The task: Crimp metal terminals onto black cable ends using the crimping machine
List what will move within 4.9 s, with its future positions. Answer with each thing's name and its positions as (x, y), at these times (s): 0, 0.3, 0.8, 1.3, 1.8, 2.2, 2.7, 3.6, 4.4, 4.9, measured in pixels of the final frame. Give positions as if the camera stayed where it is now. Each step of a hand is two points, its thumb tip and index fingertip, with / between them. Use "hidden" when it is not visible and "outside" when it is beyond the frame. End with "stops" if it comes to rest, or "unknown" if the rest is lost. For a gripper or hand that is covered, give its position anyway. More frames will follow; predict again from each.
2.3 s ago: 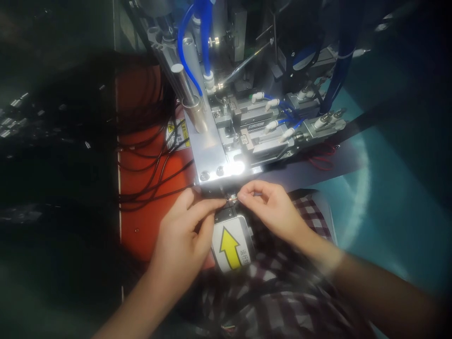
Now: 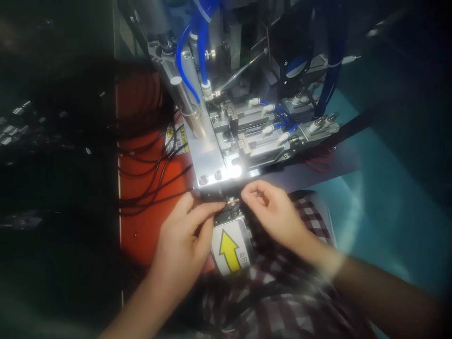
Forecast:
left hand: (211, 215)/(223, 206) (211, 214)/(224, 207) (209, 216)/(224, 207) (209, 215)/(224, 205) (210, 213)/(224, 207) (210, 217)/(224, 205) (210, 218)/(228, 203) (201, 220)/(219, 208) (191, 227)/(210, 212) (192, 227)/(211, 211)
right hand: (243, 193)/(241, 199) (241, 194)/(238, 198) (237, 195)/(239, 202) (235, 196)/(230, 196) (238, 195)/(238, 202) (233, 193)/(237, 205) (239, 194)/(241, 203) (237, 194)/(238, 204) (237, 193)/(241, 205) (237, 199)/(241, 204)

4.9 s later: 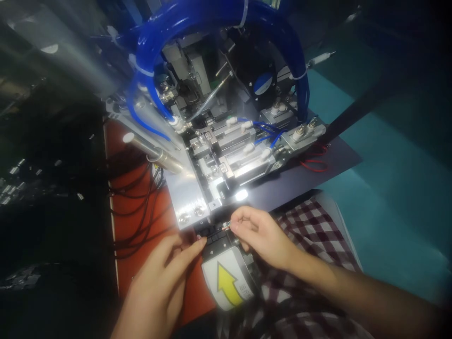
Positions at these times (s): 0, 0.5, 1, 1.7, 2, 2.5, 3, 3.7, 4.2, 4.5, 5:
black cable with stripped end: (215, 234) (215, 233) (215, 233) (214, 235) (209, 239) (195, 251) (185, 261) (187, 256) (187, 259) (188, 259) (184, 232)
left hand: (186, 265)/(205, 243) (187, 263)/(206, 244) (186, 262)/(205, 244) (187, 261)/(206, 244) (186, 261)/(205, 243) (183, 263)/(198, 249) (163, 290)/(183, 260) (155, 277)/(180, 258) (155, 276)/(180, 257) (155, 276)/(181, 257) (150, 258)/(175, 236)
right hand: (229, 225)/(235, 230) (233, 228)/(235, 232) (231, 226)/(234, 230) (232, 224)/(235, 229) (223, 231)/(226, 226) (224, 232)/(227, 232) (224, 232)/(225, 232) (246, 242)/(224, 231) (228, 221)/(241, 237) (232, 219)/(243, 235) (278, 240)/(286, 249)

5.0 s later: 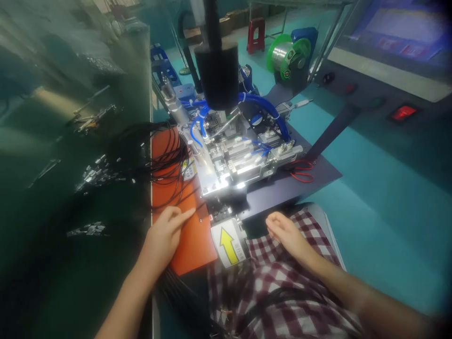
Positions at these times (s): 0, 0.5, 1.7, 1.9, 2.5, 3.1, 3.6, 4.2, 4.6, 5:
black cable with stripped end: (201, 206) (196, 196) (183, 220) stops
black cable with stripped end: hidden hidden (225, 304) (223, 271) (232, 244) (232, 249) (230, 252) (231, 256) (231, 251) (227, 257)
left hand: (178, 219)/(194, 210) (178, 204)/(190, 199) (188, 239)/(194, 230) (219, 286)/(221, 285) (231, 247)/(231, 256) (228, 253)/(234, 258) (219, 264)/(231, 260) (223, 265)/(229, 261) (228, 262)/(231, 267) (232, 259)/(233, 269)
right hand: (263, 218)/(270, 228) (262, 249)/(271, 259) (230, 302)/(234, 313) (230, 271)/(235, 280) (235, 247)/(235, 245) (235, 249)/(239, 251) (239, 249)/(239, 259) (231, 254)/(238, 259) (238, 249)/(239, 261) (230, 248)/(231, 253)

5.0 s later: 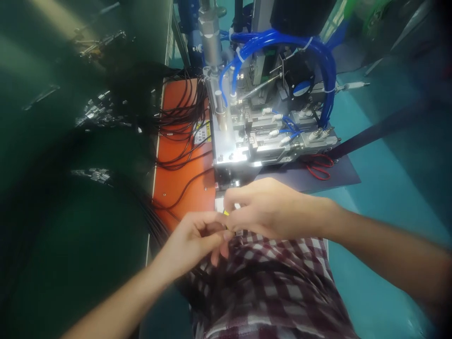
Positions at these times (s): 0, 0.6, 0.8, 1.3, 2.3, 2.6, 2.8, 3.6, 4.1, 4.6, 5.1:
black cable with stripped end: (230, 231) (231, 219) (229, 216) (227, 213) (226, 214) (227, 214) (228, 216) (231, 230) (231, 215) (233, 195) (234, 187)
left hand: (236, 234)/(233, 243) (230, 220)/(225, 228) (228, 216)/(223, 227) (226, 214)/(226, 216) (221, 214)/(221, 212) (221, 215)/(221, 213) (223, 216)/(224, 216) (236, 233)/(235, 236) (228, 215)/(224, 224) (235, 196)/(229, 207) (235, 188)/(229, 198)
right hand: (236, 223)/(235, 229) (241, 207)/(237, 211) (238, 220)/(227, 217) (236, 210)/(234, 217) (228, 217)/(229, 229) (235, 217)/(236, 218) (238, 215)/(239, 219) (236, 225)/(236, 232) (239, 210)/(233, 208) (236, 193)/(237, 201) (242, 184)/(236, 182)

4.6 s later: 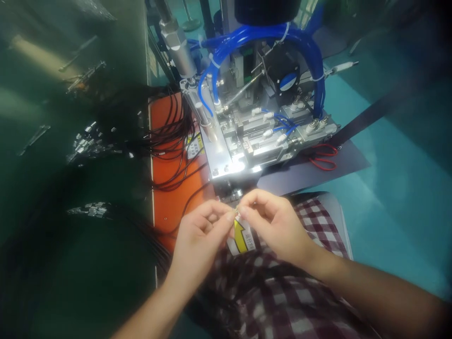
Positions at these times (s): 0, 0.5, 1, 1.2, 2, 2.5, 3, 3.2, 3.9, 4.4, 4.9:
black cable with stripped end: (237, 212) (236, 202) (236, 205) (238, 209) (234, 211) (236, 211) (235, 213) (236, 214) (236, 214) (236, 217) (238, 218)
left hand: (239, 214)/(234, 225) (237, 203)/(232, 214) (237, 204)/(235, 210) (237, 208)/(233, 213) (232, 207)/(231, 214) (235, 210)/(232, 218) (232, 211)/(231, 216) (235, 215)/(233, 220) (238, 215)/(232, 224) (240, 221)/(235, 229) (237, 222)/(232, 230)
right hand: (239, 209)/(242, 217) (243, 198)/(236, 198) (241, 202)/(243, 210) (237, 207)/(243, 214) (238, 211)/(240, 221) (239, 210)/(235, 212) (241, 211)/(242, 219) (241, 214)/(243, 223) (240, 216)/(242, 220) (241, 215)/(242, 219) (239, 208)/(242, 218)

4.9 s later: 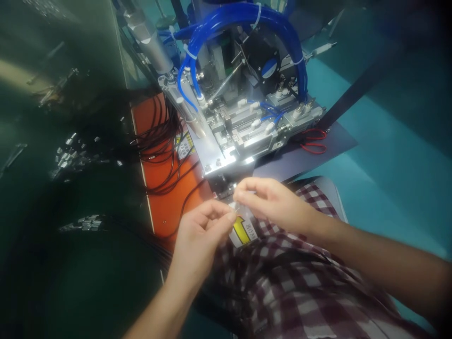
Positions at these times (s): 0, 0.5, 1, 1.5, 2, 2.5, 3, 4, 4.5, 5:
black cable with stripped end: (236, 209) (235, 210) (233, 208) (234, 207) (234, 207) (232, 204) (232, 192) (230, 187) stops
left hand: (235, 213)/(231, 222) (241, 214)/(237, 222) (236, 209)/(230, 220) (233, 208)/(229, 215) (235, 208)/(230, 218) (234, 205)/(229, 215) (230, 195)/(229, 199) (219, 196)/(228, 191) stops
right hand: (235, 199)/(239, 208) (238, 208)/(243, 216) (235, 208)/(237, 210) (235, 205)/(242, 214) (236, 209)/(244, 217) (237, 198)/(239, 207) (235, 189)/(237, 195) (239, 183)/(242, 187) stops

